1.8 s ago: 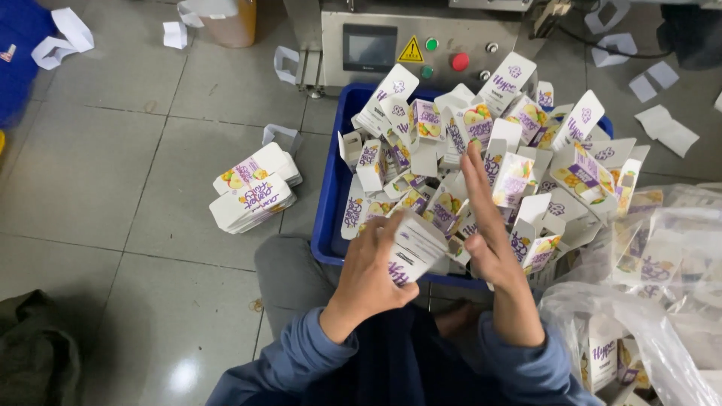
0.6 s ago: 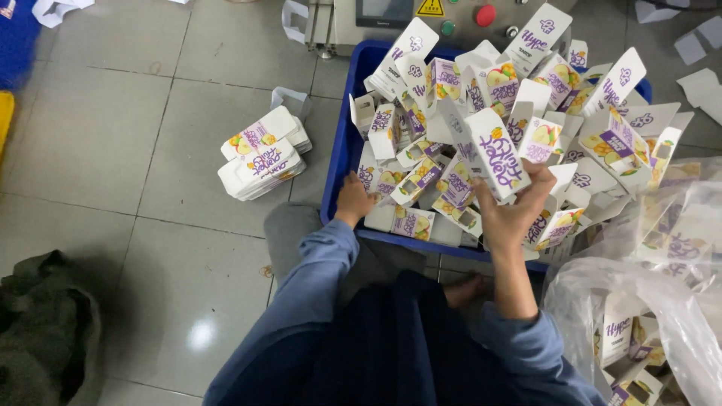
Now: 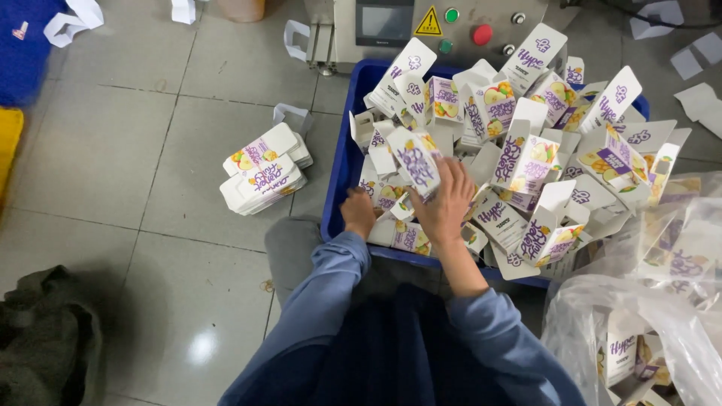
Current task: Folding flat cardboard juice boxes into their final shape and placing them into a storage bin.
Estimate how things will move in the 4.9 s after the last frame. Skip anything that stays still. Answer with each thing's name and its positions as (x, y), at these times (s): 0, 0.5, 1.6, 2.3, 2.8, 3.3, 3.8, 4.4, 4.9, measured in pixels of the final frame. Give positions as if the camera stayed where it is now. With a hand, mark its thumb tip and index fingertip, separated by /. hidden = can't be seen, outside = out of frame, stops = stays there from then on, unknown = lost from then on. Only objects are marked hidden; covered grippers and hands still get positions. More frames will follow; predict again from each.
white and purple juice box: (415, 161) (383, 160) stops
white and purple juice box: hidden (388, 202) (401, 218) (408, 181) (424, 199) (441, 206) (454, 252) (458, 261) (453, 247)
left hand: (368, 207)/(359, 191) (371, 200)/(368, 192) (401, 250)/(429, 186) (416, 196)/(414, 183) (412, 220)/(418, 164) (439, 240)/(401, 169) (451, 274)/(434, 201) (459, 269)/(446, 225) (456, 239)/(417, 173)
right hand: (408, 186)/(437, 160) (416, 213)/(437, 190) (429, 227)/(421, 211) (445, 221)/(455, 195) (433, 234)/(431, 204) (441, 235)/(453, 184) (481, 252)/(501, 198) (487, 227)/(479, 230) (476, 203)/(481, 191)

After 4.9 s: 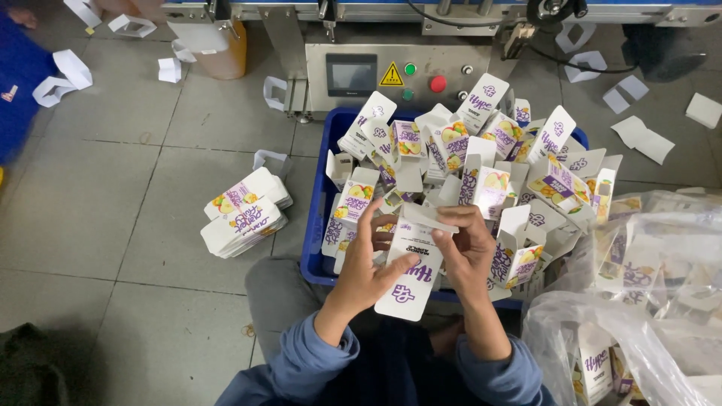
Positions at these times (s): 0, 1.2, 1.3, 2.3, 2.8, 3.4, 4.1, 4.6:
white and purple juice box: (412, 265) (409, 255) (408, 251) (380, 259) (418, 181) stops
stack of flat juice boxes: (337, 235) (337, 235) (337, 235) (337, 235) (337, 235) (360, 221) (369, 228) (321, 213)
left hand: (416, 259)/(381, 203) (408, 279)/(398, 215) (409, 279)/(396, 214) (405, 271)/(365, 219) (338, 230)/(328, 213) (349, 231)/(335, 222) (361, 229)/(349, 228) (299, 219)/(273, 197)
right hand: (436, 228)/(440, 217) (427, 236)/(415, 218) (415, 246)/(410, 217) (429, 258)/(439, 229) (432, 277)/(434, 261) (416, 280)/(416, 267) (409, 285)/(406, 273) (414, 284)/(411, 272)

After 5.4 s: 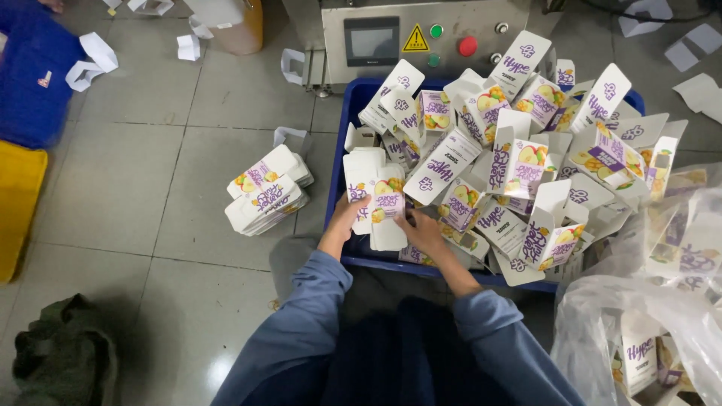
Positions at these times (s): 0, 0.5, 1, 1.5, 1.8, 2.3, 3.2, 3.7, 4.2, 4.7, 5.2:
white and purple juice box: hidden (367, 203) (364, 195) (429, 210) (435, 175) (480, 210) (478, 221) (479, 241) (470, 230) (464, 257) (469, 239)
left hand: (373, 195)/(361, 188) (364, 209)/(338, 194) (348, 198)/(334, 192) (422, 228)/(471, 188) (457, 178)/(437, 169) (466, 228)/(433, 169) (487, 235)/(445, 158) (488, 230)/(475, 207) (482, 235)/(464, 204) (472, 266)/(419, 183) (465, 271)/(440, 192)
right hand: (393, 215)/(403, 215) (380, 227)/(389, 221) (392, 220)/(390, 211) (452, 219)/(444, 226) (507, 224)/(502, 216) (522, 235)/(525, 209) (499, 242)/(545, 183) (514, 204)/(510, 214) (505, 219)/(549, 169) (497, 244)/(517, 242) (544, 271)/(501, 229)

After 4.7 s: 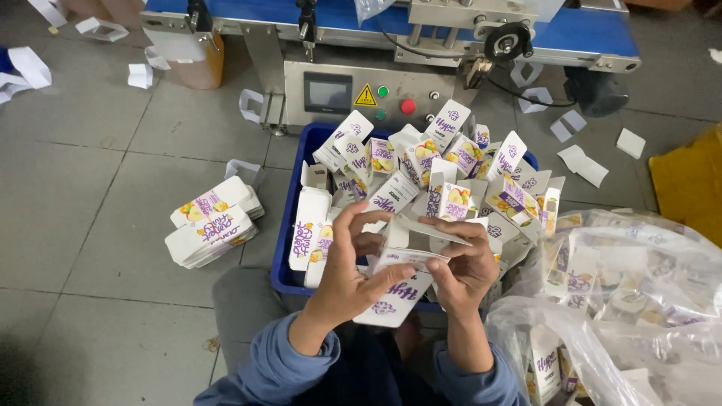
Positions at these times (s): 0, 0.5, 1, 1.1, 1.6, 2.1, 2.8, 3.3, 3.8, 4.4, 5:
white and purple juice box: (403, 271) (406, 258) (394, 256) (393, 255) (384, 250) (380, 248) (422, 247) (398, 222) (424, 162) stops
white and purple juice box: hidden hidden hidden hidden hidden hidden hidden (319, 233) (315, 230) (346, 232) (355, 215)
left hand: (409, 274)/(366, 207) (404, 286)/(383, 215) (403, 282)/(372, 210) (401, 282)/(373, 210) (400, 278)/(364, 202) (395, 273)/(364, 198) (330, 266)/(299, 229) (318, 245)/(294, 222) (318, 239)/(299, 229) (364, 240)/(348, 218) (358, 223)/(348, 200)
right hand: (428, 259)/(444, 259) (463, 279)/(432, 249) (402, 246)/(401, 227) (406, 242)/(405, 225) (396, 254)/(385, 226) (379, 254)/(378, 226) (425, 274)/(457, 246) (386, 259)/(394, 249) (351, 250)/(361, 231) (403, 243)/(390, 236) (397, 243)/(405, 207)

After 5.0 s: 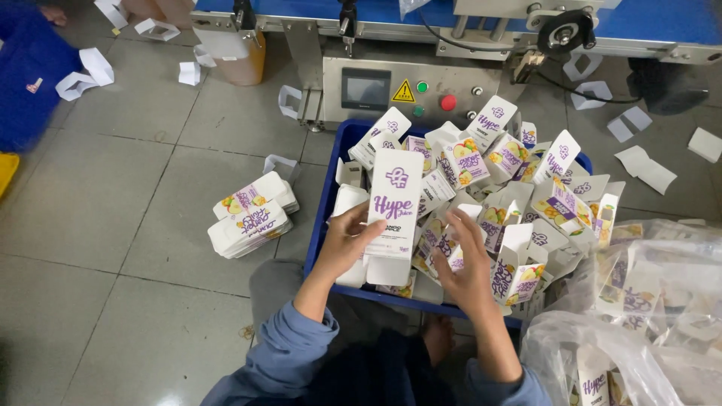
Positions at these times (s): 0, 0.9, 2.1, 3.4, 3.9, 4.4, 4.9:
white and purple juice box: (394, 217) (423, 238) (430, 246) (423, 258) (422, 252) (420, 259) (413, 268)
left hand: (397, 225)/(386, 201) (425, 246)/(397, 189) (459, 290)/(414, 207) (432, 287)/(397, 201) (434, 285)/(403, 197) (434, 287)/(412, 204) (434, 287)/(397, 209)
right hand: (435, 247)/(447, 211) (432, 257)/(463, 205) (435, 238)/(493, 218) (440, 241)/(425, 222) (441, 246)/(429, 225) (424, 256)/(422, 234) (440, 262)/(438, 245)

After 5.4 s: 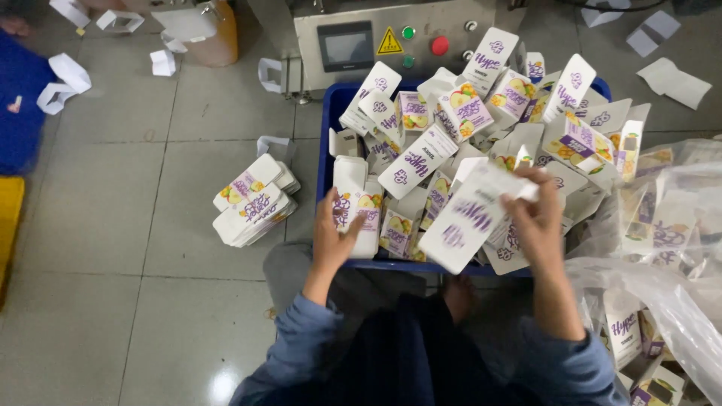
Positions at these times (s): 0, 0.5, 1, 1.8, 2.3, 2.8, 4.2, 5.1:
white and purple juice box: (476, 214) (508, 136) stops
white and purple juice box: hidden (359, 202) (353, 208) (409, 211) (422, 225) (438, 209) (426, 255) (429, 244)
left hand: (368, 215)/(337, 189) (358, 208)/(333, 186) (363, 206)/(344, 205) (421, 210)/(406, 207) (416, 244)/(383, 194) (430, 228)/(391, 179) (430, 249)/(389, 197) (430, 273)/(407, 201)
right hand: (500, 197)/(511, 173) (445, 236)/(458, 209) (419, 241)/(418, 220) (428, 247)/(437, 212) (457, 248)/(441, 211) (429, 240)/(474, 180) (449, 230)/(464, 227) (443, 230)/(440, 212)

